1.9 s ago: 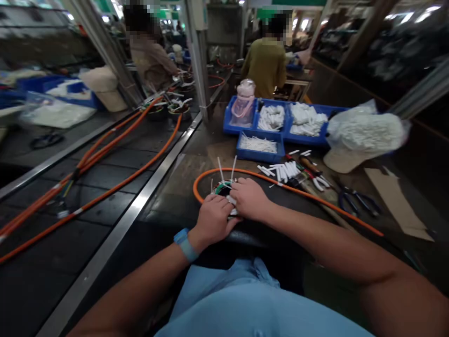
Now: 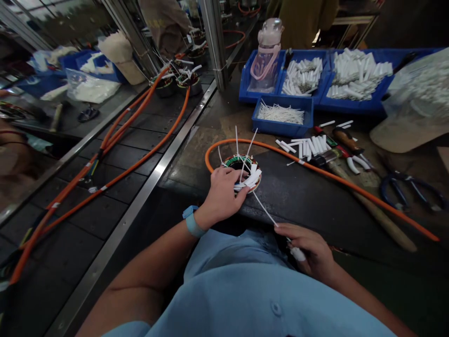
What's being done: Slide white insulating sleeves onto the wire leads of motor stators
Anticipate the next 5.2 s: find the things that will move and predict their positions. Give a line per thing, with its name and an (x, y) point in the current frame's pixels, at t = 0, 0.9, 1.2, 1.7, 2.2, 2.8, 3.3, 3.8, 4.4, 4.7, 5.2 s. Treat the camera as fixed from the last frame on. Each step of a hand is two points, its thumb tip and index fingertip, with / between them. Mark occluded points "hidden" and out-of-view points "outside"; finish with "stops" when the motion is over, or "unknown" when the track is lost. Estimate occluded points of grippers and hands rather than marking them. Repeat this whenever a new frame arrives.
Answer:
blue-handled scissors: (394, 183) (394, 183) (394, 183) (394, 183) (394, 183) (394, 183) (421, 179) outside (273, 182) (286, 175) (274, 172)
white cable tie: (264, 208) (255, 191) (255, 193) (251, 195) (250, 194) (246, 193) hidden hidden hidden hidden hidden
white cable tie tails: hidden hidden hidden hidden hidden hidden hidden hidden hidden (238, 153) (243, 141)
left hand: (248, 189)/(248, 176) (247, 188)/(253, 180) (246, 190)/(255, 182) (245, 190)/(255, 180) (248, 190)/(244, 187) (247, 192)/(242, 187) (239, 194)/(243, 180) (249, 186)/(247, 174) (250, 174)/(250, 172) (243, 159)/(243, 146) (247, 152)/(247, 153)
right hand: (290, 249)/(288, 249) (259, 200)/(264, 190) (261, 204)/(266, 194) (254, 189)/(257, 191) (248, 173)/(248, 174) (240, 173)/(243, 178) unknown

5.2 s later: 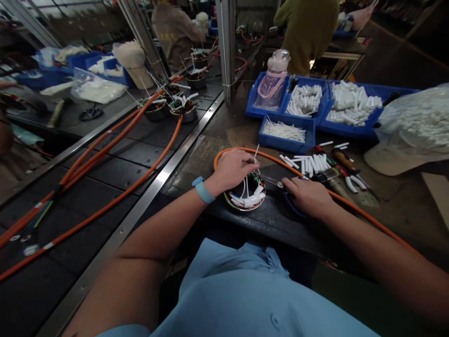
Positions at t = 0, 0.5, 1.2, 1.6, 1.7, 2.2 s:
blue-handled scissors: (283, 186) (278, 177) (260, 176) (277, 183) (274, 186) (265, 186)
white cable tie tails: (255, 154) (255, 152) (235, 159) (231, 161) (241, 175) (243, 176)
left hand: (259, 166)/(258, 167) (253, 159)/(257, 154) (232, 167)/(237, 166) (232, 170)/(238, 166) (237, 180)/(243, 177) (240, 183)/(242, 183)
right hand: (292, 191)/(283, 182) (285, 183)/(278, 174) (268, 177)/(260, 171) (288, 183)/(276, 177) (287, 186)/(274, 180) (272, 184)/(264, 180)

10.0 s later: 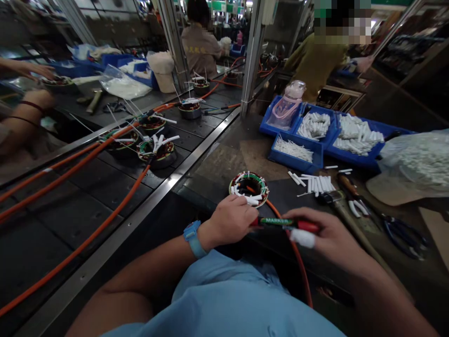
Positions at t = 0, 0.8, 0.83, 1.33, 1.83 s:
red marker pen: (284, 223) (266, 178) (266, 178) (329, 235) (367, 224)
red marker cap: (253, 222) (237, 217) (237, 217) (267, 224) (332, 196)
left hand: (263, 224)/(255, 217) (244, 223)/(245, 227) (244, 222)/(244, 227) (274, 235)/(271, 219) (274, 223)/(273, 190)
right hand: (287, 233)/(279, 222) (260, 177)/(260, 176) (259, 177)/(260, 176) (331, 237)/(320, 229) (354, 222)/(350, 210)

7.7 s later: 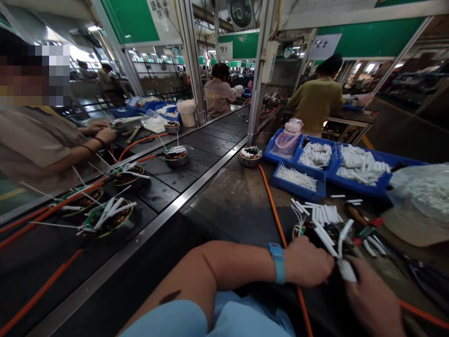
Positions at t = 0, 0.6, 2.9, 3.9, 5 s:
motor stator with orange cable: (320, 243) (276, 219) (277, 219) (281, 220) (281, 216)
white cable tie: hidden hidden hidden (299, 257) (286, 248)
left hand: (328, 281)/(320, 266) (284, 243)/(288, 229) (284, 245)/(285, 224) (281, 243)/(281, 227) (300, 250)/(306, 247)
right hand: (339, 264)/(337, 259) (300, 241)/(297, 231) (357, 266)/(353, 261) (325, 307)/(325, 302) (295, 250)/(302, 248)

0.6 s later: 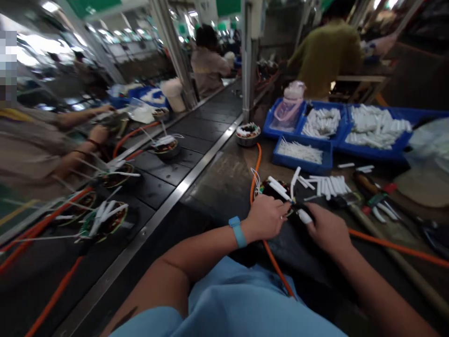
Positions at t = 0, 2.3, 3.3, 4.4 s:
white cable tie: hidden hidden (303, 235) (289, 227)
left hand: (287, 222)/(290, 208) (286, 225)/(286, 204) (284, 223)/(283, 207) (304, 228)/(309, 224)
right hand: (304, 217)/(301, 208) (365, 240)/(361, 234) (330, 278)/(330, 274) (298, 228)/(306, 226)

